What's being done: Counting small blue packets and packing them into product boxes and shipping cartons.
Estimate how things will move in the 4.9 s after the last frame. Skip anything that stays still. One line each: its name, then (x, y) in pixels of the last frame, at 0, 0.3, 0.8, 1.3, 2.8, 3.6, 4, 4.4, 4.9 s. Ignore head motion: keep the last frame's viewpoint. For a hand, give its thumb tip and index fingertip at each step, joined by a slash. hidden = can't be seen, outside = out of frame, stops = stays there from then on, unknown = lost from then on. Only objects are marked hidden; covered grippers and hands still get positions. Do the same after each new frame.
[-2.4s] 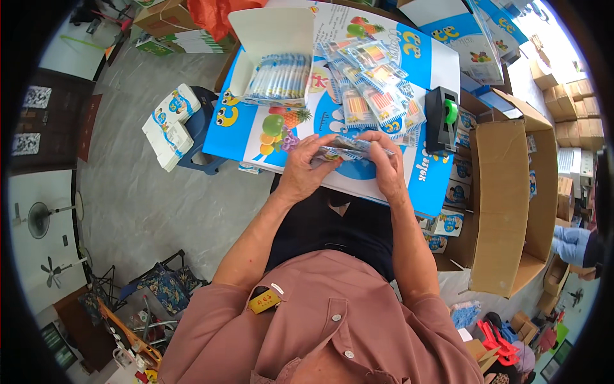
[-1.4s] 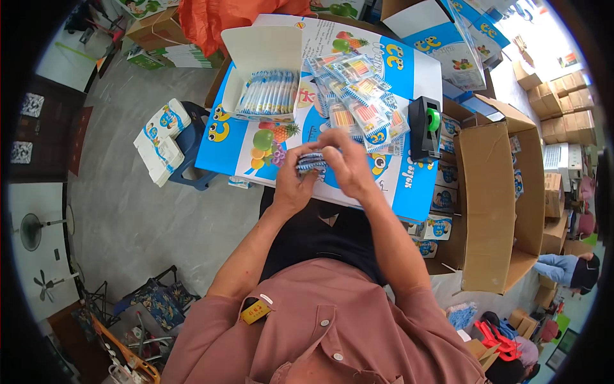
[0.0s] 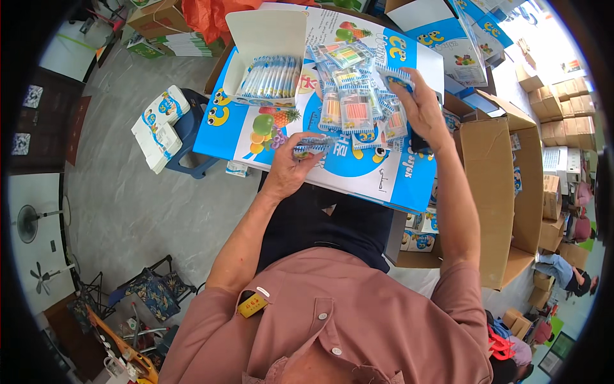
stack of blue-edged packets: (311, 148) (308, 152) (311, 145) (311, 156) (313, 161) (310, 153) (311, 153) (318, 153) (319, 156)
blue-edged candy packet: (395, 78) (311, 140) hidden hidden hidden hidden hidden hidden hidden
pink candy packet: (356, 110) (356, 110) (353, 109) (365, 118) hidden hidden hidden hidden hidden
yellow candy packet: (347, 78) (347, 78) (347, 78) (347, 78) (347, 78) (347, 78) (347, 78) (346, 80) (336, 129)
red-striped candy packet: hidden hidden hidden hidden (395, 118) (379, 122) (386, 134) stops
left hand: (319, 158)/(319, 138) (318, 155)/(306, 126) (322, 160)/(313, 135) (318, 165)/(317, 139) (319, 172)/(321, 144) (326, 171)/(311, 133) (329, 172)/(316, 135) (329, 174)/(315, 135) (324, 176)/(305, 120)
right hand: (387, 95)/(387, 78) (320, 143)/(312, 131) (350, 107)/(379, 90) (353, 127)/(360, 115) (366, 147)/(373, 133) (385, 111)/(393, 109) (370, 79)/(372, 81) (340, 87)/(357, 79) (332, 139)/(326, 133)

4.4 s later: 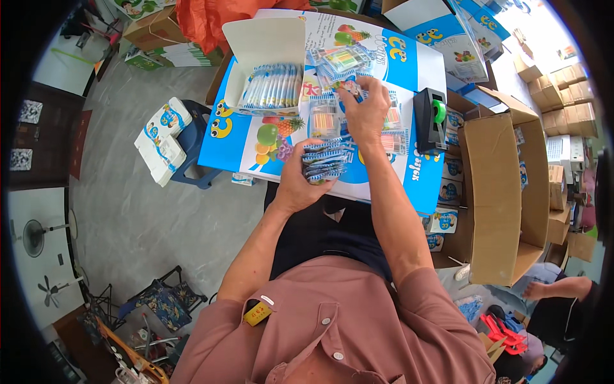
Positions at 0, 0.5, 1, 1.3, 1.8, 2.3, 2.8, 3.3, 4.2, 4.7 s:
yellow candy packet: (349, 87) (339, 139) hidden hidden hidden hidden hidden hidden hidden hidden
red-striped candy packet: (391, 143) (391, 143) (391, 143) (391, 143) (390, 138) (400, 140) (327, 143) hidden hidden hidden
orange candy packet: (324, 118) (324, 118) (324, 118) (324, 118) (324, 118) (324, 118) (324, 118) (309, 122) (324, 137) hidden
left hand: (336, 180)/(320, 143) (331, 183)/(309, 128) (336, 183)/(314, 140) (337, 182)/(314, 140) (335, 190)/(318, 147) (335, 192)/(321, 148) (340, 191)/(309, 137) (340, 189)/(318, 141) (338, 187)/(315, 137) (350, 186)/(292, 122)
right hand: (342, 92)/(359, 83) (338, 145)/(331, 140) (380, 112)/(387, 109) (383, 112)/(394, 108) (389, 147)/(383, 122) (381, 152)/(384, 136) (343, 130)/(319, 146) (321, 106)/(336, 99) (344, 125)/(342, 129) (359, 130)/(331, 130)

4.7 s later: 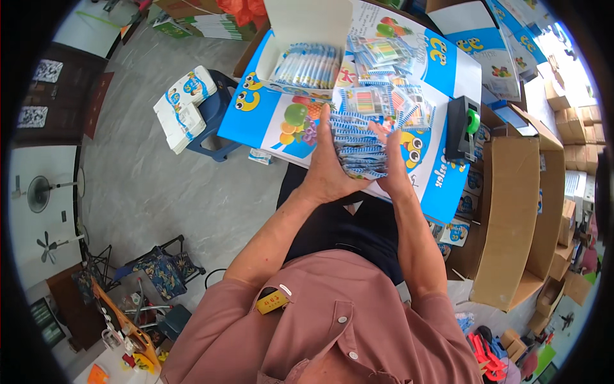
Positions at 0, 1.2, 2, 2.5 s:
stack of blue-edged packets: (361, 146) (307, 61) (314, 61) (318, 66)
left hand: (374, 182)/(325, 105) (321, 46)/(306, 26) (320, 64)/(300, 38) (321, 74)/(321, 45)
right hand: (392, 126)/(362, 120) (305, 27)/(298, 34) (335, 77)/(326, 57) (332, 85)/(334, 61)

